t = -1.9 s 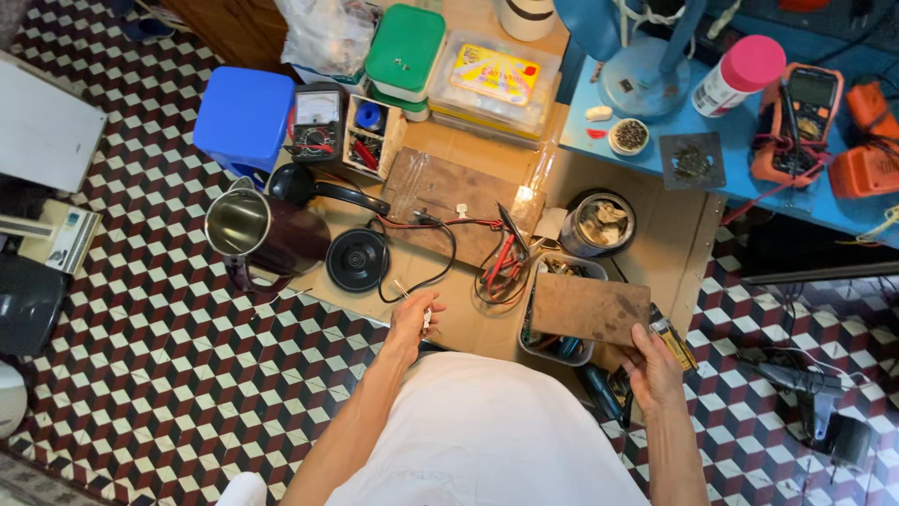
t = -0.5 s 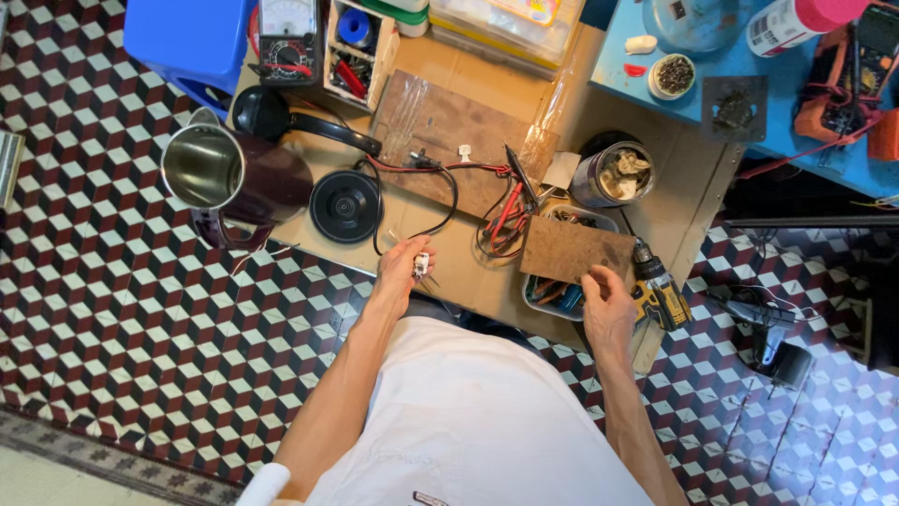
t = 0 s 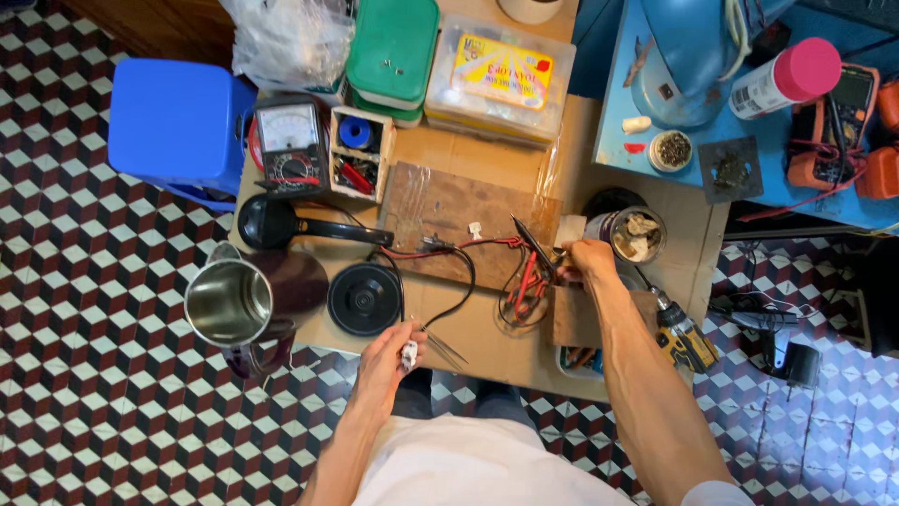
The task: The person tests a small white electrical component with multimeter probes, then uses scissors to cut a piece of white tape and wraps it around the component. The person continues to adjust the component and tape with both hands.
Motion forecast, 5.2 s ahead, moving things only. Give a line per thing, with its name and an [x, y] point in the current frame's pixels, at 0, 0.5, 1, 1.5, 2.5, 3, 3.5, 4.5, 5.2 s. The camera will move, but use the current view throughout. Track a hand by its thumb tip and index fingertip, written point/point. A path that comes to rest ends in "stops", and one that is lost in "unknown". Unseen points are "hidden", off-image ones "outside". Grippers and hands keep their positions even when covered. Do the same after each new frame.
grey and white sheet of tape or sandpaper: [570, 231] [571, 216] [498, 251] [480, 207] [432, 150] [417, 147] [433, 171] [535, 271] [545, 258]
red-handled scissors: hidden hidden outside outside outside outside outside [586, 314] [586, 323]
left hand: [403, 327]/[418, 325] [446, 273]/[452, 283] [499, 266]/[503, 260] [458, 209]/[463, 206] [406, 125]/[420, 150] [394, 124]/[413, 150] [416, 150]/[418, 164] [526, 273]/[526, 263] [521, 272]/[520, 264]
right hand: [565, 240]/[563, 247] [566, 244]/[573, 238] [540, 268]/[529, 254] [502, 206]/[490, 216] outside outside [564, 2]/outside [564, 356]/[573, 340] [561, 348]/[599, 339]

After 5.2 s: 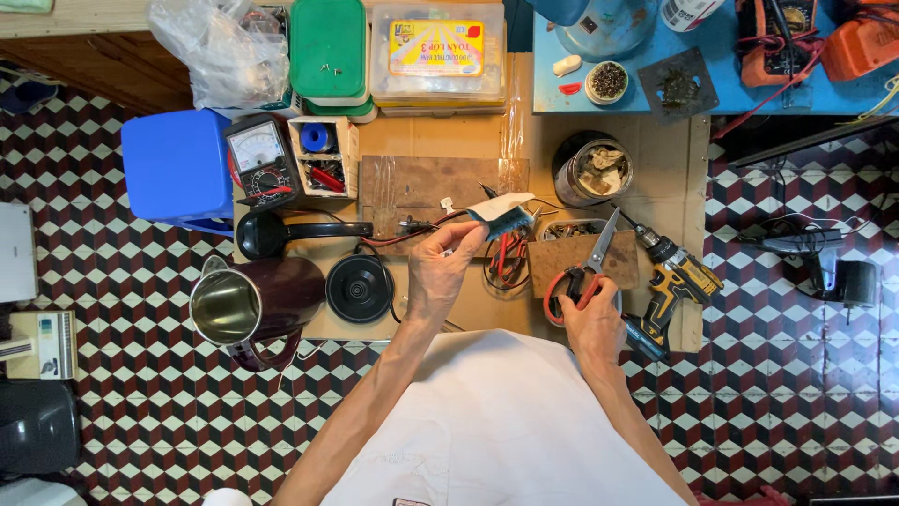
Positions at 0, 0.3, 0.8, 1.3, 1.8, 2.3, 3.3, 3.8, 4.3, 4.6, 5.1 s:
grey and white sheet of tape or sandpaper: [503, 214] [495, 206] [510, 211] [514, 213] [515, 222] [506, 225] [498, 229] [499, 226] [490, 213] [501, 231] [494, 231]
red-handled scissors: [589, 270] [588, 275] [617, 233] [595, 212] [606, 216] [596, 211] [587, 205] [607, 210] [605, 206] [591, 192] [560, 215]
left hand: [480, 232]/[482, 224] [469, 226]/[471, 214] [485, 229]/[486, 209] [485, 233]/[494, 236] [494, 251]/[494, 252] [478, 234]/[488, 242] [476, 236]/[484, 237] [481, 232]/[486, 233] [481, 240]/[483, 218] [487, 258]/[494, 230] [474, 226]/[482, 213]
right hand: [561, 300]/[601, 284] [570, 296]/[574, 304] [545, 250]/[556, 245] [521, 234]/[543, 227] [529, 235]/[551, 226] [519, 236]/[536, 229] [515, 238]/[535, 226] [533, 229]/[553, 218] [540, 221]/[543, 214] [527, 227]/[539, 212] [518, 244]/[533, 223]

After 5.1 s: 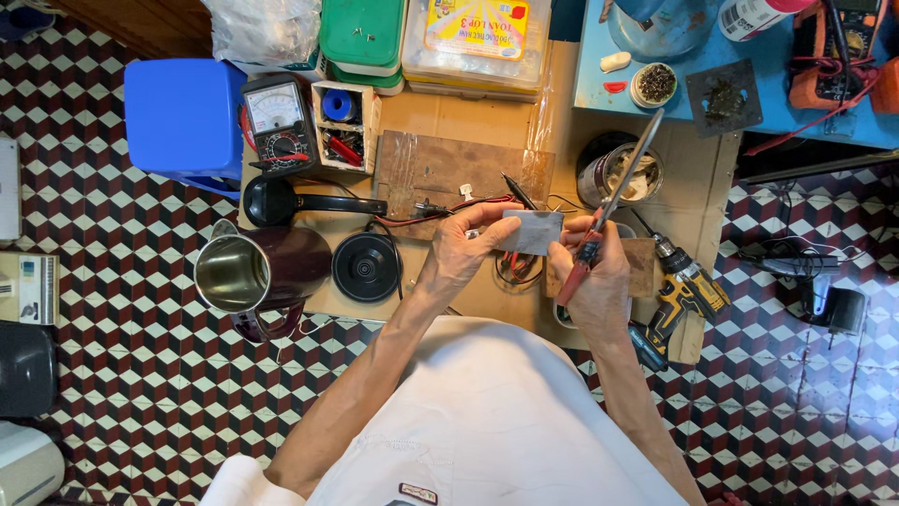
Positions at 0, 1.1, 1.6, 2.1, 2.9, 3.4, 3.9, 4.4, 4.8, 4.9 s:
grey and white sheet of tape or sandpaper: [531, 232] [507, 168] [504, 169] [507, 168] [502, 179] [503, 178] [506, 178] stops
red-handled scissors: [598, 224] [522, 272] [522, 271] [523, 270] stops
left hand: [513, 225]/[520, 212] [484, 187]/[488, 185] [484, 188]/[489, 183] [485, 189]/[487, 183] [488, 180]/[493, 181] [488, 182]/[493, 184] [489, 182]/[497, 186] [483, 177]/[491, 186] stops
right hand: [553, 248]/[571, 229] [511, 290]/[517, 318] [511, 288]/[517, 313] [513, 287]/[522, 314] [517, 292]/[526, 323] [517, 291]/[526, 321] [519, 292]/[531, 319] stops

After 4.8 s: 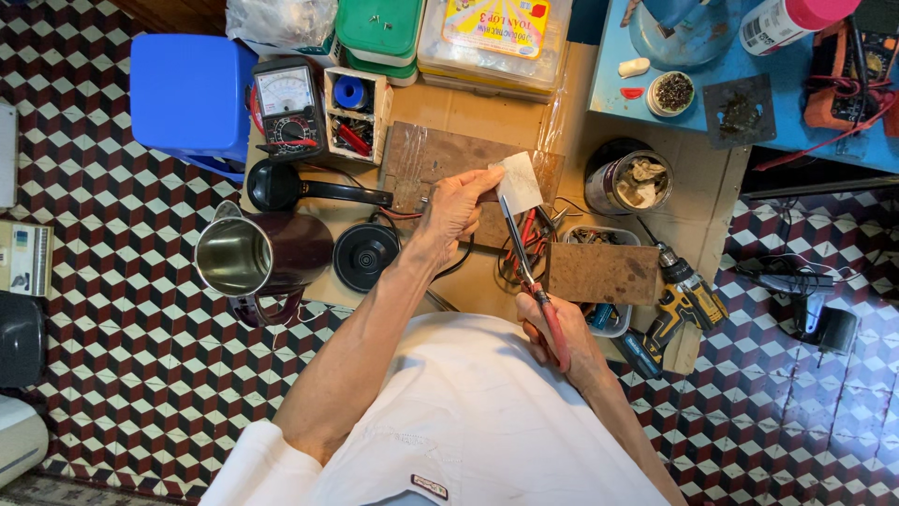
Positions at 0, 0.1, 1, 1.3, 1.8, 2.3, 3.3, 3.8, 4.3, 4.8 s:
red-handled scissors: [530, 278] [530, 278] [527, 278] [529, 277] [530, 278] [530, 279] [526, 268] [530, 267] stops
left hand: [494, 173]/[503, 183] [495, 174]/[503, 184] [493, 177]/[503, 188] [500, 183]/[508, 193] [501, 186]/[510, 194] [484, 157]/[499, 180] [496, 185]/[500, 185] [496, 184]/[499, 194] [505, 190]/[508, 196] [504, 186]/[506, 196]
right hand: [521, 296]/[533, 324] [520, 296]/[533, 326] [519, 296]/[531, 324] [521, 292]/[529, 321] [522, 295]/[530, 320] [527, 291]/[526, 324] [513, 291]/[531, 318] [519, 286]/[527, 316] [519, 284]/[524, 312] [521, 274]/[525, 306]

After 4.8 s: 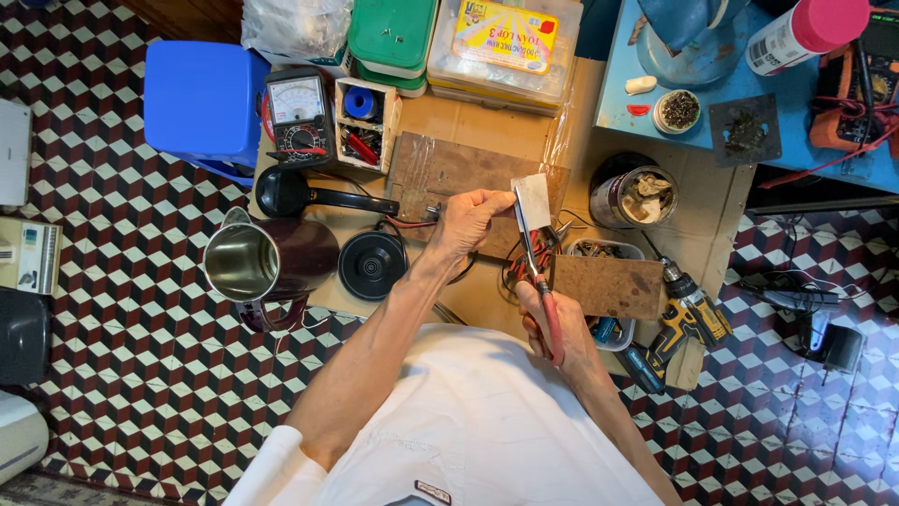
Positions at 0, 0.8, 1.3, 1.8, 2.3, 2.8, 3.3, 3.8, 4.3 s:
small white electrical component: hidden hidden hidden hidden hidden [467, 278] [450, 259] [483, 218] [511, 184]
grey and white sheet of tape or sandpaper: [532, 202] [532, 202] [533, 210] [572, 211] stops
red-handled scissors: [535, 271] [537, 261] [535, 257] [580, 276] [602, 303] stops
narrow strip of white tape or sandpaper: hidden hidden hidden [512, 199] [518, 218] [496, 258] [501, 262] [508, 227] [567, 170]
left hand: [508, 197]/[510, 206] [511, 194]/[513, 206] [513, 200]/[516, 211] [501, 191]/[503, 201] [505, 209]/[507, 221] [489, 248]/[494, 263] [489, 264]/[495, 253] [504, 214]/[507, 224] [509, 161]/[526, 156]
right hand: [524, 285]/[527, 316] [523, 272]/[526, 303] [524, 266]/[520, 297] [561, 304]/[600, 309] [539, 270]/[560, 236] [500, 260]/[501, 245] [485, 279]/[523, 223] [503, 235]/[516, 222] [569, 178]/[566, 182]

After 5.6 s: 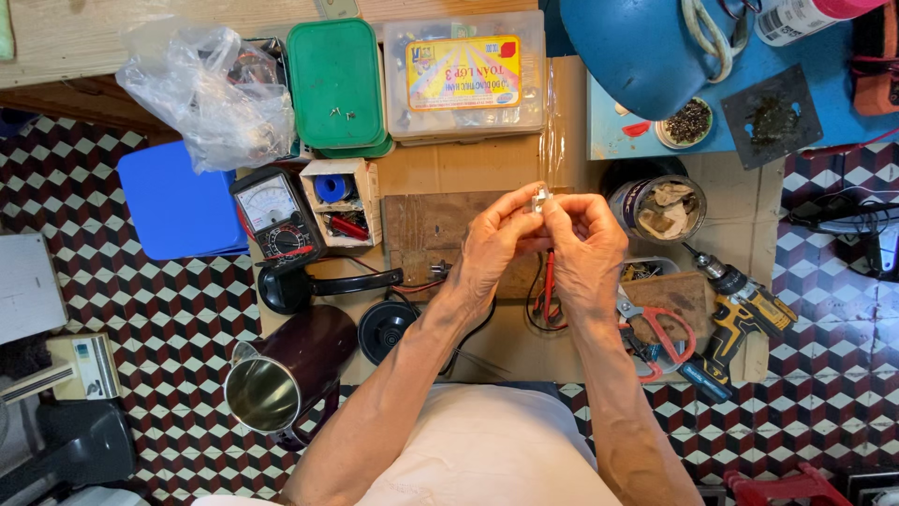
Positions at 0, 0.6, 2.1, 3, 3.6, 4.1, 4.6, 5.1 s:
small white electrical component: [538, 201] [533, 209] [529, 233] [528, 241] [523, 238] [520, 244] stops
narrow strip of white tape or sandpaper: [546, 200] [541, 215] [534, 234] [533, 239] [542, 242] [558, 250] [551, 251] [533, 248]
left hand: [531, 212]/[540, 190] [519, 203]/[530, 197] [516, 221]/[521, 213] [517, 234]/[527, 223] [514, 246]/[522, 216] [511, 253]/[519, 222] [507, 252]/[517, 226] [503, 251]/[504, 220]
right hand: [551, 205]/[552, 208] [544, 218]/[550, 218] [534, 229]/[539, 234] [536, 239]/[543, 244] [537, 241]/[539, 238] [534, 247]/[533, 248] [533, 249]/[533, 250] [532, 254]/[539, 240]

